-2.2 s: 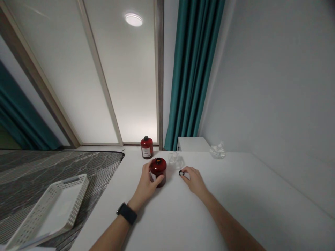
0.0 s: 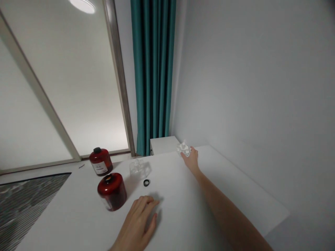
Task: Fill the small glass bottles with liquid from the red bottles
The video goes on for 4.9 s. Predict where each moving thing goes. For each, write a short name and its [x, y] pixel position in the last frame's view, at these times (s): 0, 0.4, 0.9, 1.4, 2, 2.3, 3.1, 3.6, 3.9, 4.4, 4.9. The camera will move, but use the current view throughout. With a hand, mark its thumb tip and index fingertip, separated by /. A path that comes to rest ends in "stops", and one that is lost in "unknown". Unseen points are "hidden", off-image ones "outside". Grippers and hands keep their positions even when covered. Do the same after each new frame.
square clear glass bottle: [184, 150] [182, 149] [177, 155] [164, 177] [139, 204] [141, 203] [142, 207] [142, 207] [144, 206] stops
white pump top with tube: [185, 143] [184, 142] [179, 148] [165, 168] [140, 193] [141, 195] [139, 197] [139, 197] [141, 197] [144, 196] [144, 197]
left hand: [154, 215]/[161, 205] [155, 216]/[162, 207] [153, 215]/[161, 209] [145, 208]/[151, 194] [140, 199]/[141, 194] [140, 201]/[142, 195] [143, 200]/[144, 198] [144, 199]/[139, 202] [146, 209]/[144, 193] [144, 215]/[143, 195] [144, 216]/[141, 197]
right hand: [183, 152]/[190, 146] [180, 151]/[186, 146] [175, 159]/[181, 152] [165, 183]/[168, 171] [143, 219]/[142, 186] [148, 214]/[142, 190] [146, 219]/[145, 179] [144, 220]/[144, 180] [152, 218]/[145, 181] [148, 204]/[144, 185] [152, 207]/[145, 184]

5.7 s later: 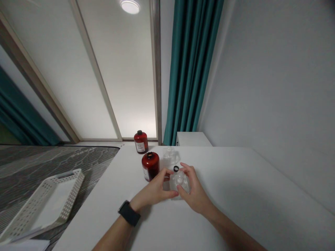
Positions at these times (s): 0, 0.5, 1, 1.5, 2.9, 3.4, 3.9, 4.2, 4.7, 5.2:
white pump top with tube: [181, 178] [181, 178] [180, 177] [180, 177] [191, 166] [194, 167] [195, 167] [196, 165] [197, 164] [204, 163]
right hand: [179, 186]/[180, 164] [180, 185]/[180, 164] [178, 184]/[182, 162] [178, 184]/[180, 166] [188, 169]/[187, 162] [191, 166]/[188, 162] [190, 167]/[187, 164] [190, 166]/[187, 161] [190, 166]/[187, 160] [203, 157]/[195, 154]

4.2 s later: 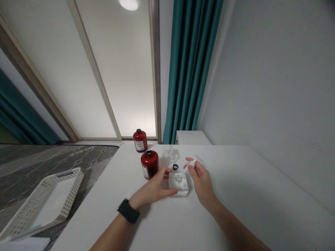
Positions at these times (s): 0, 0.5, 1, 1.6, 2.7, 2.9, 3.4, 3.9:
white pump top with tube: [193, 162] [193, 162] [200, 161] [191, 163] [193, 160] [188, 160] stops
left hand: [176, 192]/[173, 175] [176, 192]/[173, 175] [175, 192]/[173, 175] [175, 192]/[173, 176] [175, 191]/[173, 175] [175, 191]/[173, 175] [175, 192]/[174, 176] [171, 182]/[174, 171]
right hand: [189, 164]/[185, 160] [189, 164]/[186, 159] [201, 156]/[194, 153] [190, 165]/[192, 164] [194, 164]/[194, 162] [193, 163]/[193, 161] [184, 170]/[179, 167] [182, 174]/[177, 169]

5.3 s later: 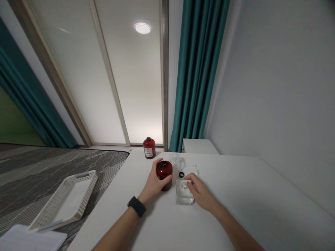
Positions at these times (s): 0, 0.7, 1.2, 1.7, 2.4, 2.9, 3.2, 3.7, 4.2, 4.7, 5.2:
red bottle with white label: [164, 174] [160, 179] [163, 182] [163, 183] [162, 184] [162, 185] stops
square clear glass bottle: [184, 192] [182, 191] [181, 188] [183, 185] [181, 185] [182, 186] [182, 186] stops
left hand: [170, 175]/[163, 159] [165, 180]/[160, 164] [168, 187]/[163, 168] [170, 188]/[163, 169] [167, 195]/[166, 172] [168, 197]/[167, 174] [168, 198]/[167, 175] stops
right hand: [187, 181]/[184, 182] [183, 204]/[180, 177] [177, 200]/[181, 176] [178, 196]/[183, 176] [179, 195]/[186, 166] [180, 197]/[184, 167] [180, 198]/[183, 169] [182, 197]/[183, 172] [182, 197]/[183, 170] [182, 197]/[183, 170] [182, 197]/[183, 173]

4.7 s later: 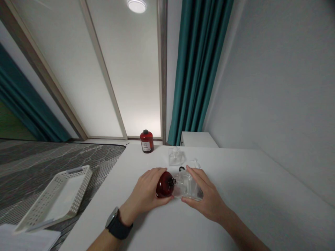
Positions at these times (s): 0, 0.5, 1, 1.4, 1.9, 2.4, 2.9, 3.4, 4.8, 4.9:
red bottle with white label: [164, 185] [164, 185] [163, 184] [162, 182] [161, 181] stops
square clear glass bottle: [187, 185] [187, 185] [187, 183] [185, 180] [184, 178] [183, 177] [183, 177] [181, 175] [179, 173] [179, 173]
left hand: [170, 196]/[168, 171] [171, 196]/[168, 171] [169, 194]/[167, 170] [168, 192]/[165, 169] [168, 190]/[164, 168] [168, 190]/[163, 167] [168, 189]/[163, 167] [167, 188]/[161, 166] stops
right hand: [184, 196]/[185, 167] [184, 196]/[186, 170] [183, 194]/[182, 168] [182, 190]/[180, 165] [181, 189]/[178, 163] [180, 188]/[177, 162] [179, 187]/[176, 161] [177, 186]/[174, 159] [174, 184]/[170, 158] [174, 184]/[170, 158]

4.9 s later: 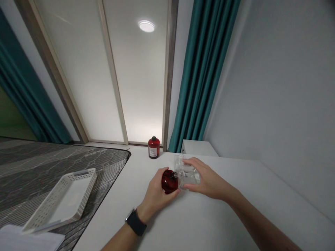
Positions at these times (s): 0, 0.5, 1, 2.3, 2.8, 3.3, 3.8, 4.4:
square clear glass bottle: [188, 176] [188, 175] [187, 175] [184, 174] stops
right hand: [184, 186]/[180, 162] [184, 185]/[179, 161] [183, 185]/[178, 161] [181, 183]/[175, 160] [181, 183]/[175, 160] [181, 182]/[174, 160] [180, 181]/[173, 160] [178, 181]/[172, 159]

